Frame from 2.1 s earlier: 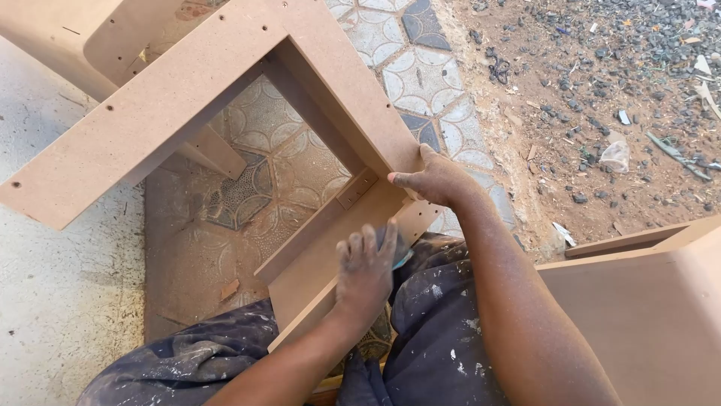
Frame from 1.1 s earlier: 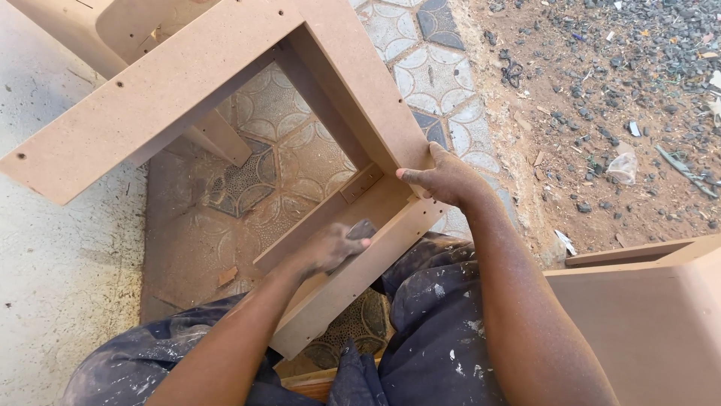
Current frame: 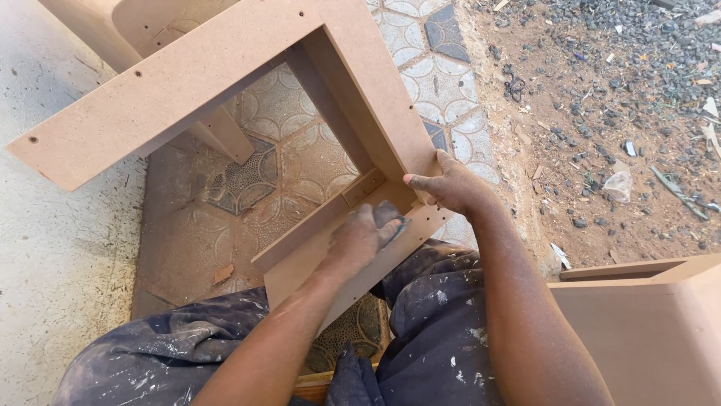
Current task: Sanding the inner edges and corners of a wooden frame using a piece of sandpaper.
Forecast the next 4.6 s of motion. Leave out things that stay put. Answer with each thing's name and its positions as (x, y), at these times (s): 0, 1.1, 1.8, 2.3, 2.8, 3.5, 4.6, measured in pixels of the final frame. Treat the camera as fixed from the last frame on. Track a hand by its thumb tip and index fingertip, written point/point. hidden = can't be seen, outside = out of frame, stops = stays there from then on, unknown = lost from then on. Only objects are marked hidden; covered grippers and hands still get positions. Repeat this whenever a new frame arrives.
folded gray and teal sandpaper: (386, 221) (395, 220) (398, 222) (408, 222) (400, 229) (408, 220) (407, 226)
left hand: (404, 223)/(376, 220) (420, 205)/(392, 206) (426, 204)/(400, 207) (422, 203)/(405, 209) (418, 214)/(398, 215) (424, 205)/(403, 210) (424, 210)/(400, 213)
right hand: (410, 178)/(440, 156) (405, 178)/(438, 154) (408, 177)/(439, 154) (398, 180)/(435, 157) (402, 181)/(432, 162) stops

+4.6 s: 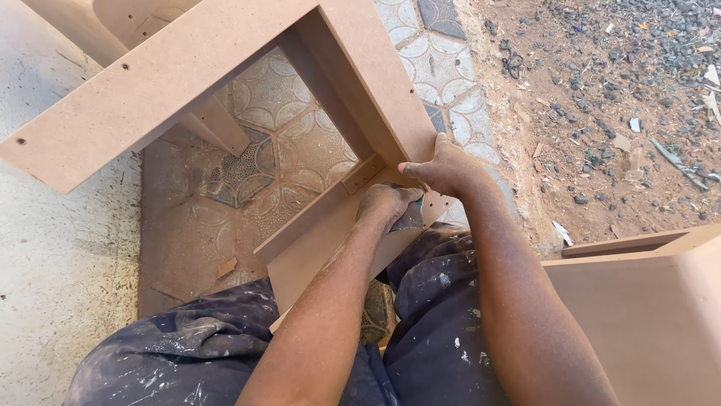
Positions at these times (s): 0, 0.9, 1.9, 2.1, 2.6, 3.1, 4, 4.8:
U-shaped wooden frame: (366, 92) (367, 87) (367, 91) (370, 93) (367, 92) (354, 99) (381, 94) (371, 84)
folded gray and teal sandpaper: (408, 212) (411, 212) (381, 229) (374, 236) (367, 253) (346, 222) (408, 204) (413, 213)
left hand: (425, 195)/(401, 198) (421, 192)/(410, 198) (405, 214)/(381, 206) (399, 230)/(369, 222) (385, 256)/(356, 250) (316, 188)/(339, 210) (377, 250)/(378, 256) (375, 255)/(375, 249)
right hand: (398, 170)/(432, 151) (393, 174)/(435, 145) (399, 166)/(436, 138) (398, 166)/(436, 138) (404, 166)/(437, 136) (329, 251)/(346, 237) (436, 212)/(408, 195) (425, 217)/(407, 216)

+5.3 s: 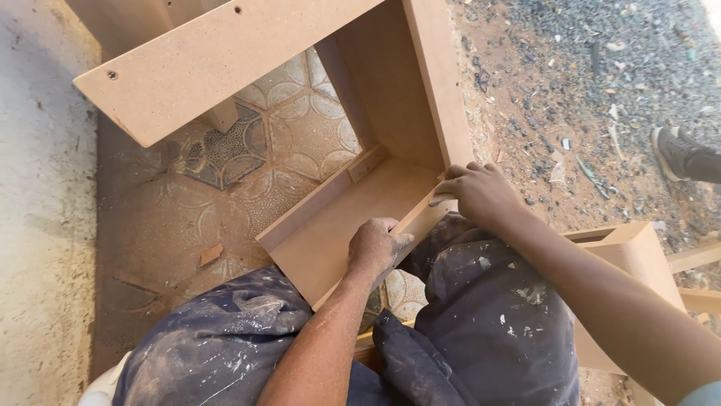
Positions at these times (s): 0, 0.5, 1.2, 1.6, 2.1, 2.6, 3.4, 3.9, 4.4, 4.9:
U-shaped wooden frame: (422, 79) (426, 84) (423, 81) (425, 79) (426, 81) (429, 84) (405, 83) (403, 80) (401, 80) (414, 80)
folded gray and teal sandpaper: (442, 195) (419, 218) (429, 206) (430, 182) (440, 184) (424, 193) (385, 213) (397, 207) (404, 195) (416, 189)
left hand: (411, 238)/(406, 233) (408, 239)/(402, 235) (369, 197)/(384, 210) (350, 188)/(364, 201) (397, 205)/(394, 220) (417, 194)/(417, 204) (407, 203)/(374, 193) (426, 197)/(401, 197) (435, 190)/(409, 186) (448, 176)/(427, 179)
right hand: (458, 194)/(436, 196) (434, 212)/(409, 218) (451, 202)/(424, 207) (422, 185)/(424, 198) (453, 193)/(440, 181) (431, 169)/(421, 174) (465, 139)/(480, 136) (449, 146)/(455, 145) (448, 147)/(449, 144) (445, 153)/(458, 139)

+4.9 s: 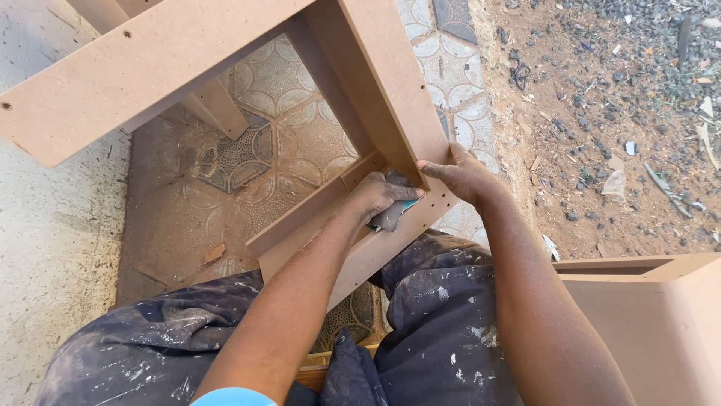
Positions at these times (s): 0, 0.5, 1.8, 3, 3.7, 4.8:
folded gray and teal sandpaper: (393, 204) (393, 203) (381, 216) (391, 210) (374, 223) (395, 217)
left hand: (425, 192)/(408, 193) (421, 192)/(399, 191) (408, 210)/(388, 218) (424, 206)/(394, 208) (401, 221)/(386, 218) (421, 223)/(384, 211)
right hand: (411, 167)/(440, 150) (411, 161)/(434, 150) (415, 166)/(438, 151) (410, 158)/(434, 147) (412, 148)/(433, 141) (412, 156)/(434, 142)

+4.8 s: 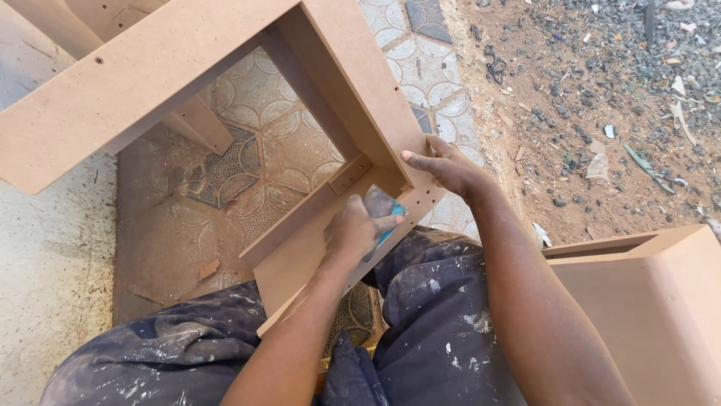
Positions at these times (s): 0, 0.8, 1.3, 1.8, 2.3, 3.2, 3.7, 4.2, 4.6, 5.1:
folded gray and teal sandpaper: (381, 215) (335, 235) (304, 229) (302, 231) (300, 231) (309, 229) (306, 230) (306, 231) (306, 229) (312, 226)
left hand: (406, 219)/(370, 211) (354, 226)/(332, 235) (305, 211)/(302, 224) (298, 211)/(302, 226) (295, 210)/(305, 221) (304, 212)/(307, 223) (298, 211)/(307, 223) (298, 211)/(307, 223) (301, 211)/(308, 223) (316, 211)/(310, 222)
right hand: (391, 155)/(412, 139) (394, 164)/(415, 143) (366, 272)/(357, 233) (359, 262)/(352, 238) (402, 224)/(384, 206) (390, 247)/(382, 211) (397, 231)/(375, 209) (387, 232)/(371, 221) (389, 226)/(381, 208) (389, 224)/(378, 201)

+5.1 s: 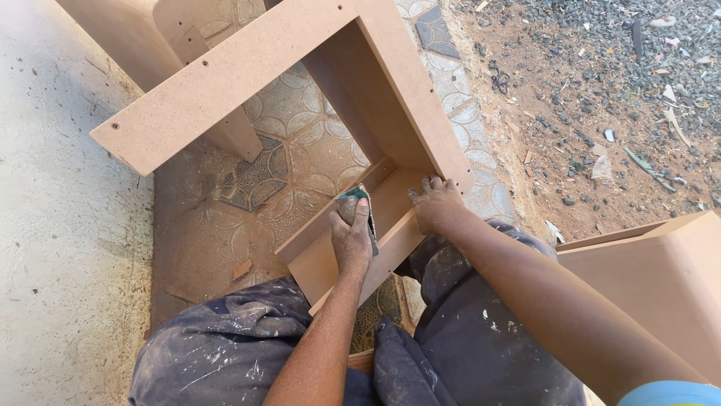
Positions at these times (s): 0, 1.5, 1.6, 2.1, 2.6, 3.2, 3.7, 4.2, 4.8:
U-shaped wooden frame: (399, 99) (401, 98) (401, 99) (403, 100) (403, 85) (398, 89) (400, 91) (399, 92) (402, 97)
folded gray and teal sandpaper: (357, 214) (359, 209) (367, 207) (391, 203) (450, 185) (429, 196) (423, 203) (415, 207) (431, 199)
left hand: (363, 199)/(353, 212) (359, 198)/(358, 210) (368, 195)/(369, 210) (389, 212)/(393, 209) (362, 278)/(373, 251) (380, 257)/(387, 265) (379, 259)/(383, 264) (378, 262)/(380, 263) (382, 259)/(381, 256)
right hand: (423, 214)/(411, 194) (386, 218)/(382, 200) (370, 217)/(374, 196) (375, 190)/(384, 197) (428, 183)/(458, 172) (409, 202)/(443, 194) (404, 208)/(437, 201) (419, 221)/(418, 195) (432, 203)/(428, 190)

